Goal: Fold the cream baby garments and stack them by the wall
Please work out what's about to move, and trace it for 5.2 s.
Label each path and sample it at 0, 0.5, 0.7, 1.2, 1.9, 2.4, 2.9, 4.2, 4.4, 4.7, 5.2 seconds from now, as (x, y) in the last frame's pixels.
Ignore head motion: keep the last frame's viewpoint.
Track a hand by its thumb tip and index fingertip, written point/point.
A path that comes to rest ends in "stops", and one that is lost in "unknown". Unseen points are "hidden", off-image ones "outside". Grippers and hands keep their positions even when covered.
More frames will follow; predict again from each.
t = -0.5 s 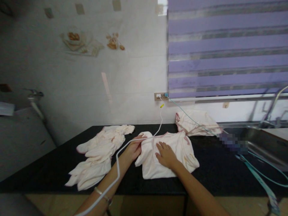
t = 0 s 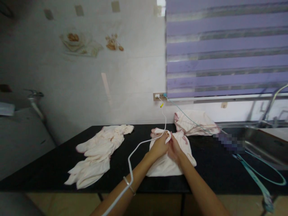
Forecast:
cream top with pink trim: (170, 155) (172, 154) (174, 152) (174, 151) (176, 153) (175, 155) (176, 155) (168, 164) (168, 165) (163, 172) (163, 174)
left hand: (168, 142)/(173, 139) (184, 155)/(186, 143) (190, 157)/(186, 140) (190, 164)/(187, 160) (179, 156)/(176, 147) (180, 163)/(176, 151) (160, 145)/(156, 141) (148, 178)/(152, 164) (146, 170)/(150, 167) (140, 205)/(150, 178) (137, 196)/(150, 177)
right hand: (168, 132)/(159, 134) (171, 137)/(173, 137) (176, 131)/(176, 129) (179, 125)/(179, 127) (169, 139)/(166, 134) (174, 144)/(173, 139) (173, 145)/(173, 140) (181, 201)/(161, 181) (182, 199)/(163, 183) (186, 215)/(175, 177) (193, 206)/(177, 180)

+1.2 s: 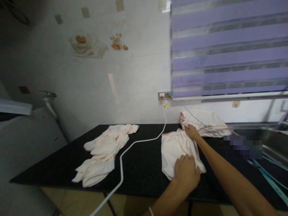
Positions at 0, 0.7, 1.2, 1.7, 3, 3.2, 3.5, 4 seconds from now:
cream top with pink trim: (180, 153) (182, 155) (181, 157) (182, 157) (173, 167) (173, 169) (168, 176) (168, 178)
left hand: (198, 168)/(194, 163) (186, 158)/(181, 148) (187, 165)/(182, 153) (165, 146)/(160, 142) (152, 180)/(157, 166) (150, 172)/(154, 168) (144, 209)/(155, 181) (141, 199)/(154, 180)
right hand: (185, 126)/(185, 127) (174, 139)/(171, 134) (180, 145)/(179, 140) (179, 146)/(179, 141) (188, 208)/(166, 184) (189, 206)/(168, 186) outside/(181, 181) (201, 214)/(183, 185)

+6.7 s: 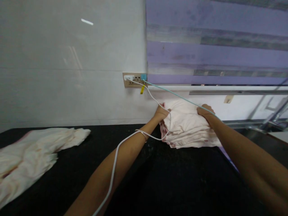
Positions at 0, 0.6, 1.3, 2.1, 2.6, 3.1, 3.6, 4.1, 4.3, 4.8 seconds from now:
cream pants with pink cuffs: (25, 162) (25, 162) (25, 162) (25, 162) (25, 162) outside outside (38, 200) (49, 202) (115, 169)
left hand: (172, 109)/(165, 106) (142, 137)/(141, 135) (126, 172)/(125, 167) (130, 176)/(130, 172) (130, 176)/(129, 172) (83, 152)/(78, 144) (87, 151)/(85, 150) (135, 178)/(139, 177) (136, 190)/(138, 189) (123, 182)/(126, 164)
right hand: (199, 108)/(203, 107) (174, 117)/(177, 110) (134, 173)/(135, 164) (136, 183)/(135, 169) (135, 184)/(135, 169) (135, 185)/(135, 169) (135, 185)/(135, 170) (131, 188)/(137, 153) (136, 182)/(132, 157) (148, 160)/(149, 159)

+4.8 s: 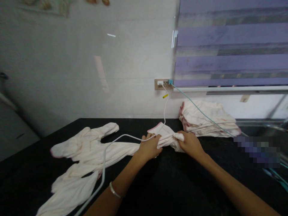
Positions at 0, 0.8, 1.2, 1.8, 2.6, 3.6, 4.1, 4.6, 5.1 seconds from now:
cream pants with pink cuffs: (155, 141) (156, 157) (158, 158) (162, 159) (160, 161) (163, 155) (163, 156) (181, 166) (227, 170)
left hand: (162, 149)/(162, 139) (157, 141)/(156, 145) (163, 148)/(154, 151) (160, 147)/(159, 139) (157, 138)/(158, 136) (200, 180)/(192, 163) (200, 187)/(199, 182) outside/(242, 208) outside
right hand: (177, 137)/(176, 138) (181, 139)/(178, 136) (176, 152)/(178, 147) (182, 147)/(172, 139) (173, 171)/(175, 161) (184, 131)/(183, 131) (186, 132)/(184, 132) (193, 135)/(191, 134) (238, 131)/(239, 130)

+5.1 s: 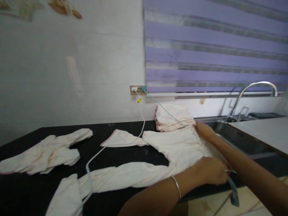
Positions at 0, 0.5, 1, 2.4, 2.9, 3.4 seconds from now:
cream pants with pink cuffs: (178, 155) (184, 155) (182, 157) (175, 156) (176, 155) (174, 157)
left hand: (229, 176)/(224, 177) (240, 189)/(233, 177) (149, 143)/(147, 140) unknown
right hand: (194, 126)/(196, 126) (202, 129)/(205, 129) (182, 142)/(180, 138) (179, 146)/(179, 140) stops

